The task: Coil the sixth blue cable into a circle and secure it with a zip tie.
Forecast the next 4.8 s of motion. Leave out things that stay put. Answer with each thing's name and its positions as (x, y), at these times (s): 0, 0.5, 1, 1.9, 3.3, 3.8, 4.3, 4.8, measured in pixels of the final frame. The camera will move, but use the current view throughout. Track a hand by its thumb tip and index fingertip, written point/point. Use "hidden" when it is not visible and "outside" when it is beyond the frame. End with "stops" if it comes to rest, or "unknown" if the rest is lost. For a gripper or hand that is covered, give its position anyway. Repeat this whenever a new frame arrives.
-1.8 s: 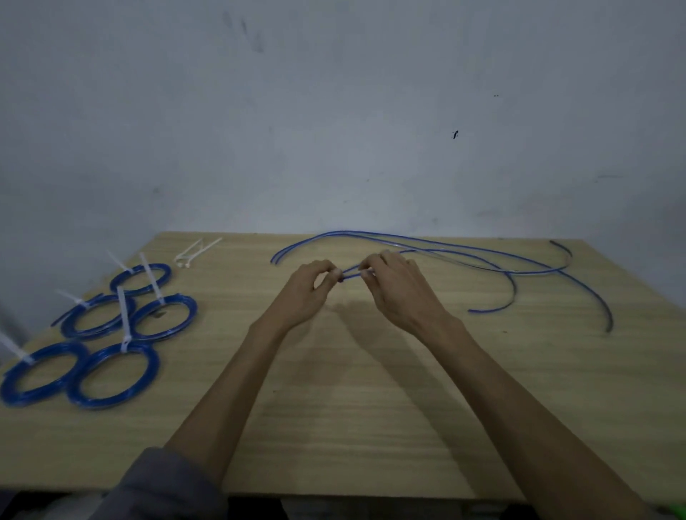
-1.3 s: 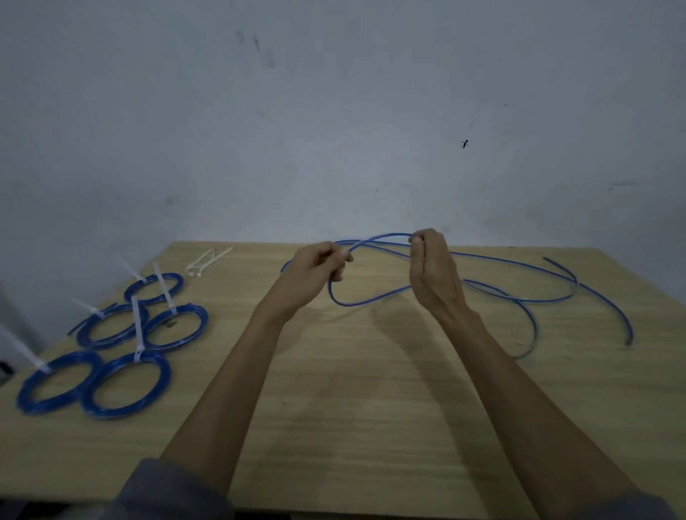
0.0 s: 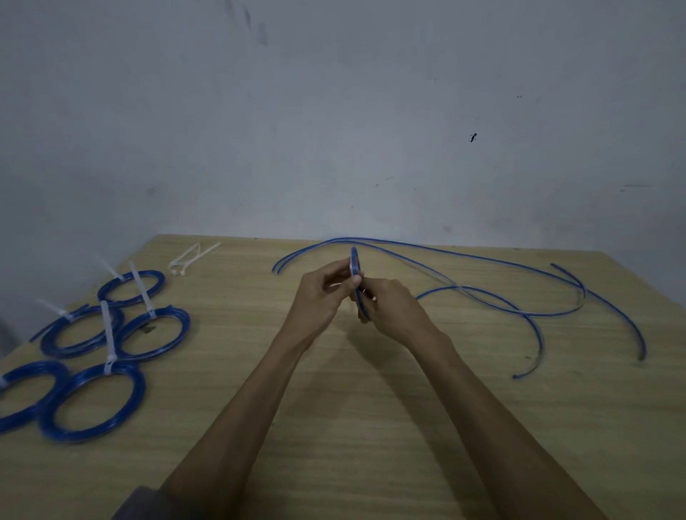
blue and silver cable: (362, 295) (346, 290) (361, 281) (354, 295) (313, 257) (309, 214) (332, 247) (355, 281)
left hand: (358, 278)/(363, 266) (320, 258)/(332, 251) (351, 313)/(354, 322) (338, 330)/(353, 326) (305, 222)/(326, 234) (284, 188)/(292, 200) (306, 214)/(293, 247) (348, 279)/(322, 306)
right hand: (356, 288)/(349, 296) (355, 307)/(355, 313) (375, 268)/(385, 273) (384, 233)/(379, 238) (318, 248)/(316, 257) (319, 254)/(324, 283) (313, 295)/(327, 331) (367, 273)/(371, 282)

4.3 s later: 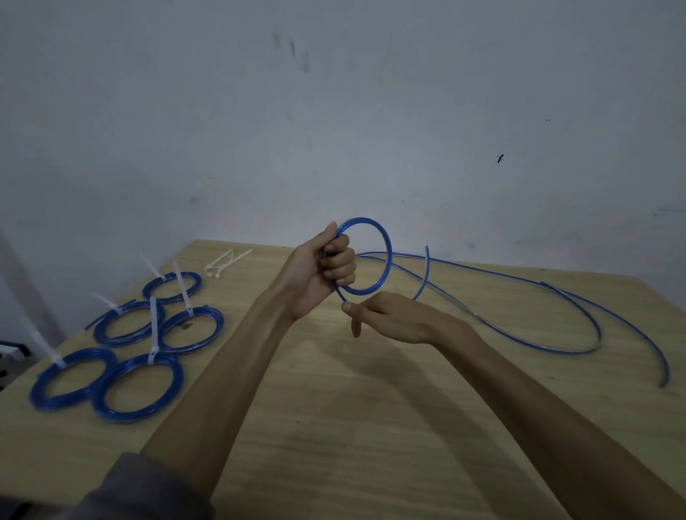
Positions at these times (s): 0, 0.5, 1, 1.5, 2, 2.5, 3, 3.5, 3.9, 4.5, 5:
blue and silver cable: (362, 257) (381, 291) (347, 293) (347, 284) (322, 294) (313, 299) (309, 316) (289, 314) (260, 302) (213, 268) (191, 260)
left hand: (340, 226)/(328, 255) (377, 288)/(351, 312) (371, 304)/(355, 330) (358, 277)/(380, 295) (340, 288)/(363, 294) (330, 289)/(345, 287) (302, 274)/(300, 273) (282, 280)/(287, 282) (252, 273)/(256, 277) (211, 239)/(213, 247) (181, 235)/(185, 242)
right hand: (342, 301)/(353, 336) (393, 284)/(396, 293) (387, 278)/(373, 276) (360, 284)/(356, 270) (346, 296)/(345, 289) (335, 304)/(330, 284) (326, 297)/(325, 285) (298, 286)/(296, 279) (264, 274)/(261, 270) (216, 241)/(213, 237) (212, 275)/(223, 282)

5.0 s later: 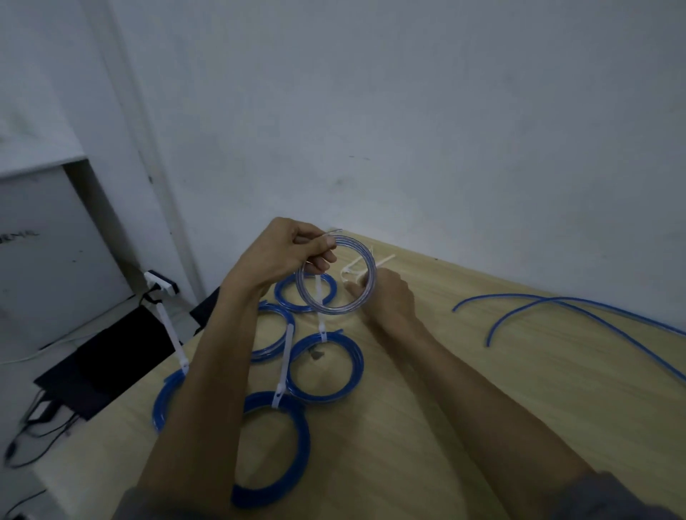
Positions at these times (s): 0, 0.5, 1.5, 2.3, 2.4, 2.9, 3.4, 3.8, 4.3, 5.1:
blue and silver cable: (337, 274) (370, 278) (527, 362) (565, 439) (563, 445) (566, 446) (564, 448) (584, 450) (549, 433) (550, 443)
white zip tie: (377, 264) (418, 287) (555, 366) (553, 372) (554, 374) (584, 382) (561, 379) (586, 363) (548, 352) (535, 367)
left hand: (332, 240)/(334, 248) (362, 242)/(364, 252) (508, 324)/(512, 336) (564, 393)/(571, 407) (558, 399)/(565, 413) (556, 399)/(570, 407) (552, 394)/(567, 401) (580, 399)/(598, 399) (536, 385)/(548, 388) (542, 390)/(552, 400)
right hand: (349, 285)/(360, 297) (411, 278)/(407, 284) (588, 401)/(575, 390) (581, 410)/(572, 393) (582, 417)/(561, 399) (585, 408)/(577, 390) (586, 418)/(571, 405) (597, 398)/(599, 393) (548, 384)/(548, 381) (540, 394)/(537, 390)

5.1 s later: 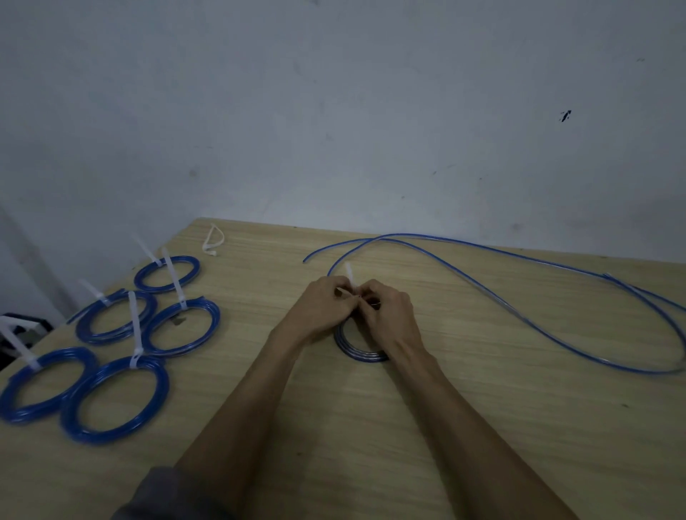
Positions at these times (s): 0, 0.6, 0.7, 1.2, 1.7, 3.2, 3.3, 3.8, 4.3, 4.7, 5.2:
white zip tie: (352, 282) (345, 292) (348, 291) (351, 290) (351, 296) (351, 296) (352, 296) (356, 294) (346, 285) (349, 290) (367, 276)
left hand: (355, 295)/(362, 300) (339, 283)/(347, 283) (342, 285)/(352, 284) (353, 277)/(358, 285) (350, 287)/(354, 288) (353, 289)/(360, 295) (352, 290)/(358, 293) (360, 287)/(351, 292) (357, 263)/(347, 269) (360, 263)/(350, 268) (355, 297)/(364, 302)
right hand: (354, 299)/(353, 297) (350, 300)/(352, 300) (350, 299)/(353, 299) (351, 302)/(353, 298) (349, 298)/(359, 300) (349, 297)/(358, 296) (349, 296)/(358, 297) (353, 296)/(359, 299) (347, 299)/(357, 304) (348, 299)/(354, 303) (358, 285)/(361, 289)

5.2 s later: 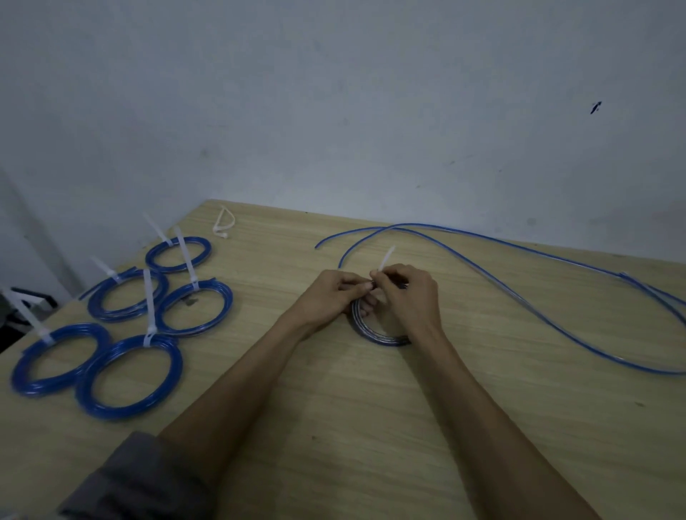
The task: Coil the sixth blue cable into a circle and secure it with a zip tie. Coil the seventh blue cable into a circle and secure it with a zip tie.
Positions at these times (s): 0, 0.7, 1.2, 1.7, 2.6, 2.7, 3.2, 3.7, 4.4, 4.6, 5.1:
blue and silver cable: (383, 315) (369, 315) (366, 315) (362, 316) (256, 274) (252, 272) (254, 272) (247, 270) stops
white zip tie: (384, 264) (371, 264) (367, 266) (359, 254) (244, 223) (236, 222) (243, 228) stops
long blue cable: (539, 254) (539, 254) (539, 254) (539, 254) (539, 254) (539, 254) (539, 254) (539, 254) (539, 254) (575, 257) (580, 254)
curved blue cable: (518, 298) (518, 298) (518, 298) (518, 298) (518, 298) (518, 298) (518, 298) (518, 298) (492, 289) (494, 292) (498, 292)
left hand: (370, 285)/(378, 290) (365, 279)/(369, 285) (363, 270)/(366, 262) (358, 256)/(358, 259) (242, 213)/(247, 220) (235, 215)/(239, 220) (242, 226)/(235, 222) (307, 254)/(303, 253) (428, 282)/(431, 271) (370, 262)/(370, 248) (402, 258)/(411, 264)
right hand: (373, 273)/(375, 278) (378, 276)/(372, 281) (370, 275)/(366, 276) (360, 274)/(354, 277) (276, 258)/(277, 240) (278, 259)/(275, 239) (278, 256)/(278, 257) (351, 264)/(348, 260) (510, 299)/(498, 293) stops

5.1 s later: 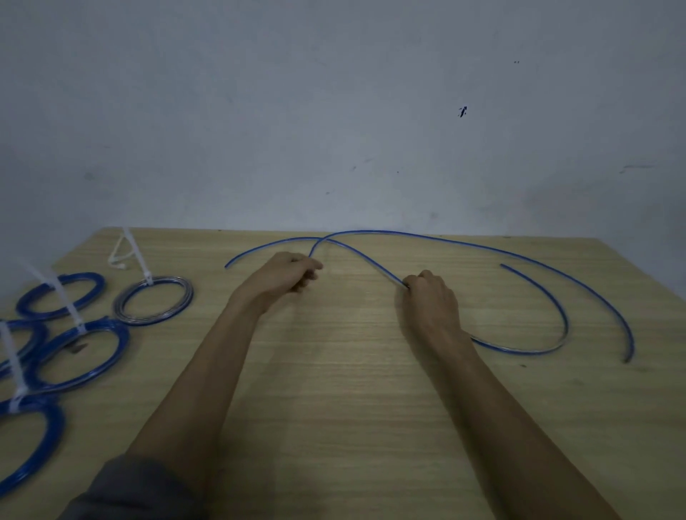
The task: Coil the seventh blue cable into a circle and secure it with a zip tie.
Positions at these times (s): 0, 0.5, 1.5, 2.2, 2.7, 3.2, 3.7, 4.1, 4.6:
long blue cable: (461, 242) (450, 243) (365, 243) (394, 246) (383, 243) (348, 249) (355, 240) (349, 236) (350, 250)
curved blue cable: (405, 285) (499, 353) stops
left hand: (313, 266)/(322, 271) (338, 209)/(348, 231) (285, 213)/(299, 213) (340, 228)/(334, 227) (354, 247)/(361, 266) (340, 235)/(364, 243) (331, 220)/(341, 235) (329, 213)/(334, 237) (340, 207)/(326, 232)
right hand: (417, 290)/(407, 289) (359, 273)/(363, 244) (366, 253)/(357, 268) (360, 249)/(360, 254) (369, 251)/(366, 244) (350, 254)/(347, 260) (342, 256)/(345, 270) (338, 254)/(343, 271) (348, 277)/(364, 299)

